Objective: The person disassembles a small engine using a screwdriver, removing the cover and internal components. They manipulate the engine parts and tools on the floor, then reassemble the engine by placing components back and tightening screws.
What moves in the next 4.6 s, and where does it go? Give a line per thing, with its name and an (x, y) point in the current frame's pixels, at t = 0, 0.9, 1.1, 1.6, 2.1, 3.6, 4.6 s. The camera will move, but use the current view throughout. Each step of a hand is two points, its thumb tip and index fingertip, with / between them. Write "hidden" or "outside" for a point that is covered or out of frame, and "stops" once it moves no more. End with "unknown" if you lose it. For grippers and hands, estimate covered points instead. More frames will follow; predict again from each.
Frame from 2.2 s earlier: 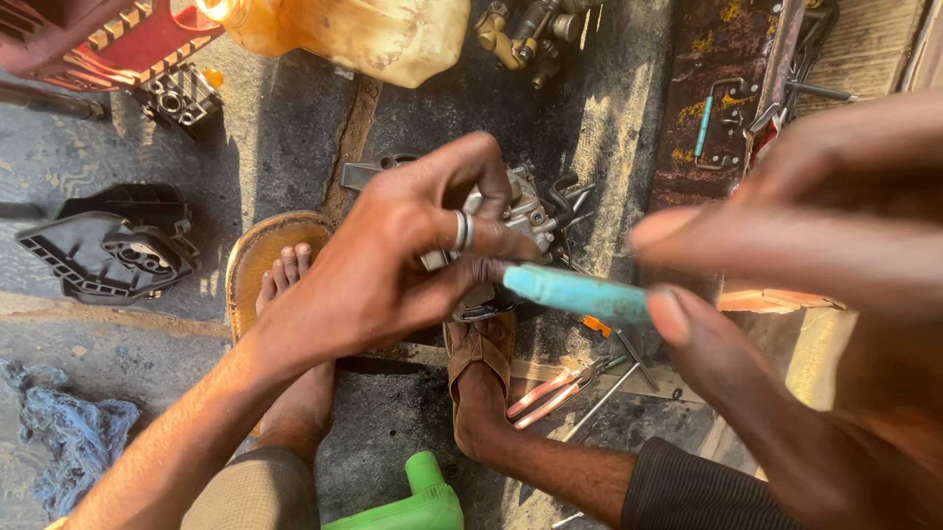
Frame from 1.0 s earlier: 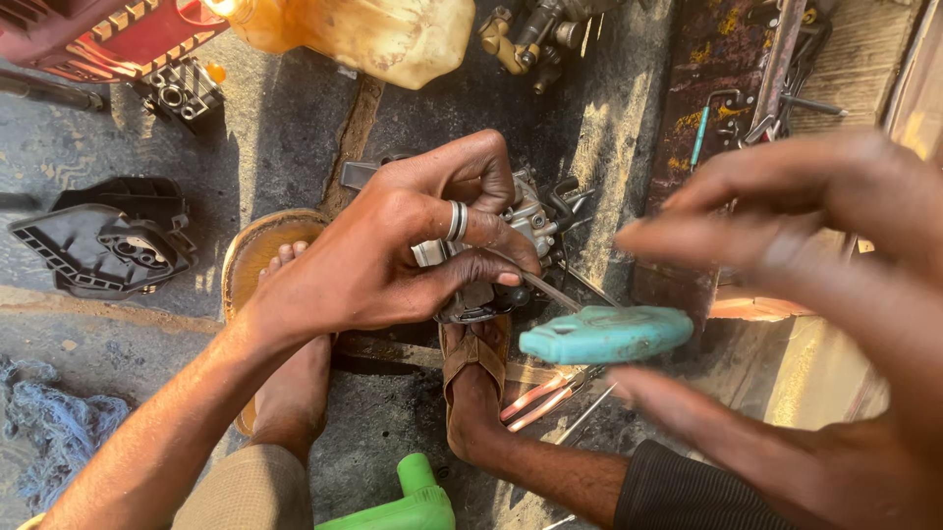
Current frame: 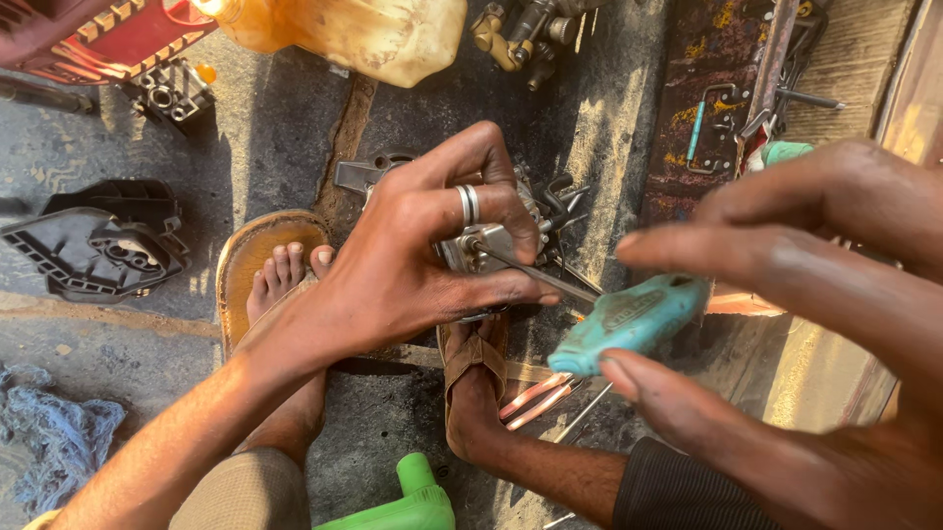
teal T-handle hex screwdriver: (626, 324) (585, 319) (599, 295) (621, 301) (640, 284) (787, 138) (715, 149)
left hand: (540, 305)/(532, 250) (516, 303)/(537, 258) (529, 295)/(537, 259) (520, 285)/(529, 260) (485, 281)/(512, 246) (334, 134)/(351, 148) (103, 177)/(134, 149)
right hand: (634, 394)/(646, 261) (671, 353)/(707, 204) (686, 301)/(727, 167) (593, 316)/(570, 244) (538, 278)/(541, 259) (634, 195)/(640, 180) (622, 210)/(623, 191)

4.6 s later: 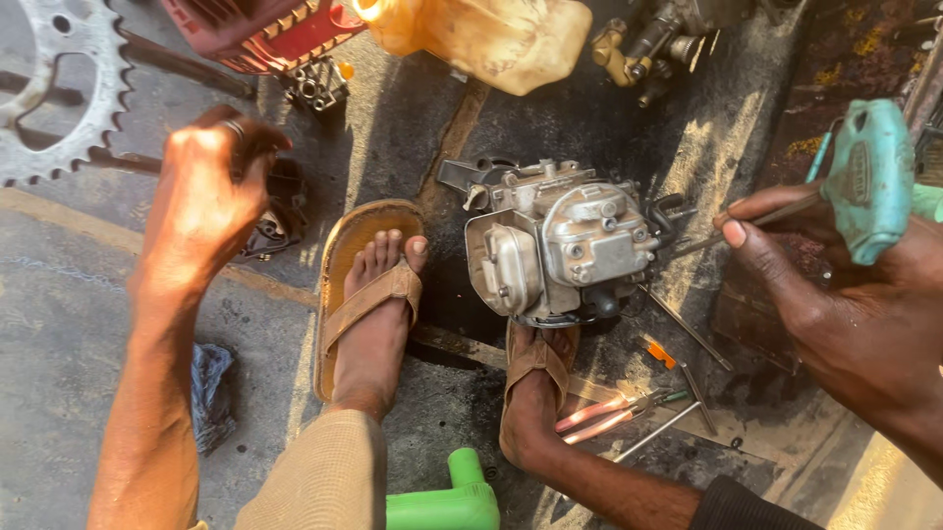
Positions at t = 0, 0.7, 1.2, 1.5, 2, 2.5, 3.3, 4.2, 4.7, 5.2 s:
teal T-handle hex screwdriver: (863, 183) (832, 191) (843, 187) (837, 187) (775, 204) (723, 254) (654, 281) (838, 192) (698, 220) (777, 188)
silver engine valve cover: (597, 234) (597, 234) (597, 234) (597, 234) (597, 239) (596, 237) (606, 243) (521, 161) (515, 170) (524, 206)
left hand: (260, 154)/(286, 132) (273, 184)/(272, 172) (398, 204)/(416, 159) (591, 309)/(620, 181) (575, 299)/(611, 207) (579, 302)/(588, 241) (595, 304)/(602, 237) (520, 179)/(511, 105) (486, 153)/(512, 114) (486, 195)/(535, 136)
right hand: (741, 235)/(745, 216) (727, 237)/(731, 218) (746, 233)/(747, 215) (751, 229)/(753, 217) (725, 255)/(718, 235) (681, 254)/(669, 224) (689, 252)/(667, 233) (796, 175)/(787, 173) (722, 239)/(716, 237) (762, 200)/(756, 175)

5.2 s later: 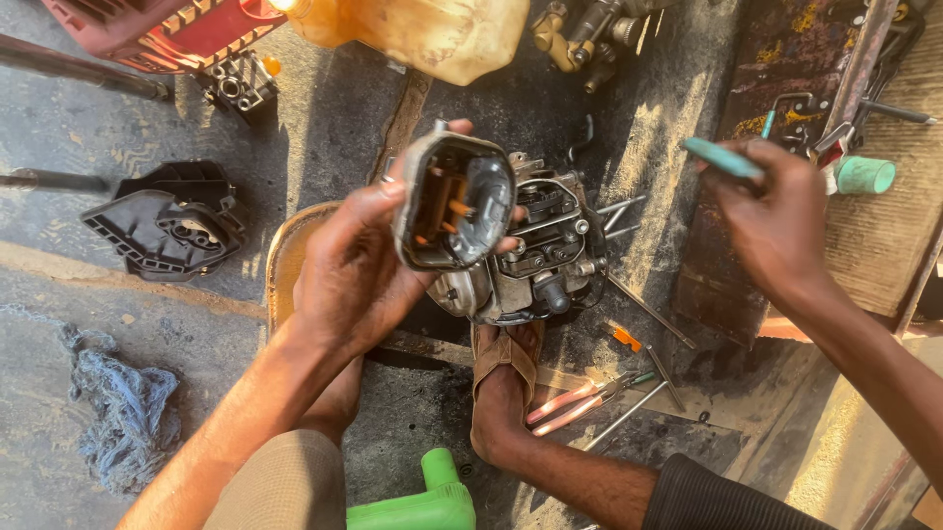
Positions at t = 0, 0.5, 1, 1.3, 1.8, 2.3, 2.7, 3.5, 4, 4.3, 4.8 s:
teal T-handle hex screwdriver: (723, 160) (595, 401) (598, 407) (584, 395) (636, 391) (835, 182) (807, 172) (615, 417) (540, 361) (526, 360) (573, 335)
silver engine valve cover: (455, 200) (483, 236) (450, 267) (445, 264) (434, 256) (435, 268) (447, 253) (468, 261) (467, 257) (461, 253) (449, 245)
left hand: (406, 192)/(464, 124) (455, 260)/(473, 150) (414, 335)/(418, 190) (416, 342)/(411, 205) (396, 315)/(399, 183) (373, 310)/(415, 182) (376, 286)/(430, 161) (412, 290)/(455, 175) (419, 293)/(452, 186) (405, 282)/(447, 177) (395, 268)/(432, 172)
right hand: (709, 174)/(703, 148) (504, 354)/(511, 276) (508, 392)/(490, 346) (504, 377)/(493, 336) (552, 355)/(547, 297) (735, 150)/(732, 133) (709, 168)/(705, 160) (523, 354)/(527, 318) (525, 360)/(520, 298) (531, 334)/(517, 301) (584, 296)/(573, 285)

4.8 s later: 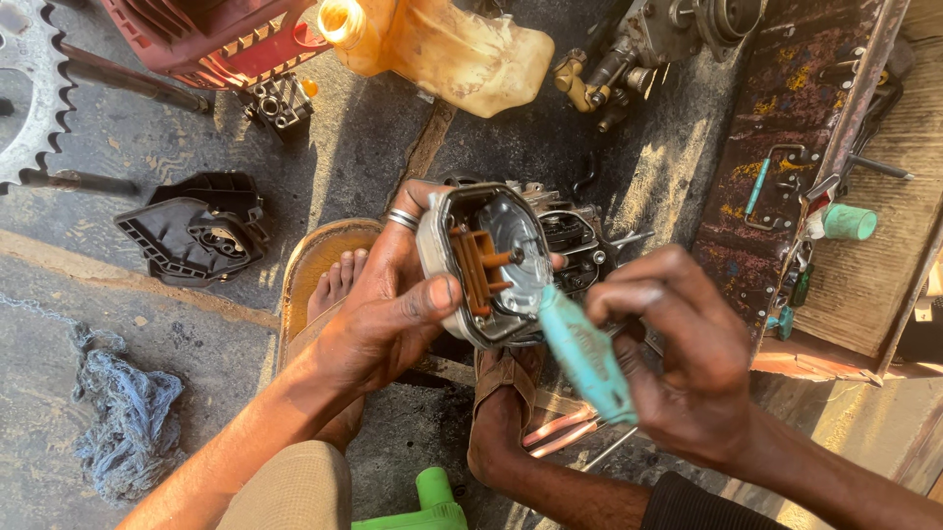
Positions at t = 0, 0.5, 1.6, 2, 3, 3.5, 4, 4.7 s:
teal T-handle hex screwdriver: (586, 356) (766, 227) (544, 348) (620, 295) (638, 454) (587, 481) (583, 476) (650, 440)
silver engine valve cover: (485, 265) (483, 257) (500, 266) (480, 269) (522, 305) (516, 304) (514, 301) (513, 312)
left hand: (442, 282)/(466, 197) (433, 258)/(484, 183) (447, 262)/(486, 198) (426, 248)/(519, 235) (500, 335)/(523, 229) (496, 336)/(505, 230) (494, 336)/(499, 228) (481, 342)/(499, 226)
right hand: (596, 320)/(589, 310) (705, 225)/(706, 202) (566, 338)/(545, 309) (638, 303)/(616, 281) (553, 392)/(549, 359) (546, 385)/(546, 359) (544, 378)/(547, 350) (609, 333)/(613, 301)

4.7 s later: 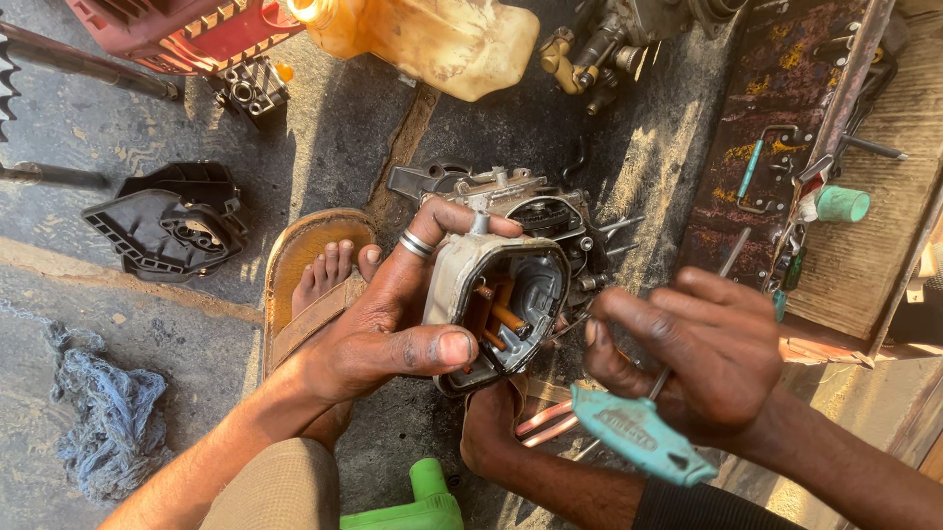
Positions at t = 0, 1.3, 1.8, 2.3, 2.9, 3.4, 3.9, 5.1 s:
teal T-handle hex screwdriver: (641, 434) (853, 312) (814, 226) (647, 436) (579, 404) (558, 410) (571, 430) hidden
silver engine valve cover: (498, 308) (476, 304) (472, 303) (486, 295) (498, 305) (498, 303) (484, 317) (478, 294)
long steel T-bar wrench: hidden (636, 333) (636, 333) hidden hidden hidden hidden (598, 287)
left hand: (464, 341)/(483, 218) (440, 304)/(476, 222) (428, 290)/(489, 226) (439, 233)/(515, 214) (458, 247)/(521, 225) (460, 249)/(515, 219) (455, 248)/(530, 285) (430, 237)/(516, 233)
right hand: (599, 325)/(602, 293) (773, 208)/(796, 181) (779, 150)/(790, 126) (552, 378)/(553, 352) (547, 398)/(536, 365) (525, 409)/(533, 359) (544, 412)/(545, 391) (626, 323)/(596, 286)

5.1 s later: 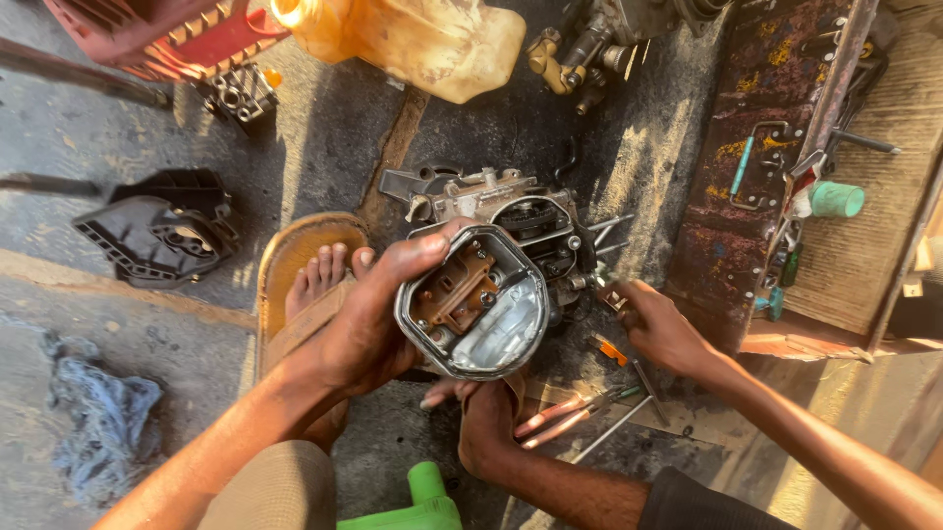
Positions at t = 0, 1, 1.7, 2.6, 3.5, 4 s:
silver engine valve cover: (473, 302) (524, 319) (531, 337) (496, 325) (509, 331) (506, 333)
long steel T-bar wrench: (607, 287) (737, 353) stops
left hand: (423, 247)/(511, 240) (534, 422)/(544, 252) (542, 439)/(548, 279) (471, 366)/(501, 286) (493, 380)/(523, 311) (500, 393)/(513, 269)
right hand: (637, 323)/(606, 286) (583, 423)/(576, 391) (585, 404)/(570, 396) (581, 399)/(591, 384) (579, 429)/(575, 400) (574, 410)/(567, 391)

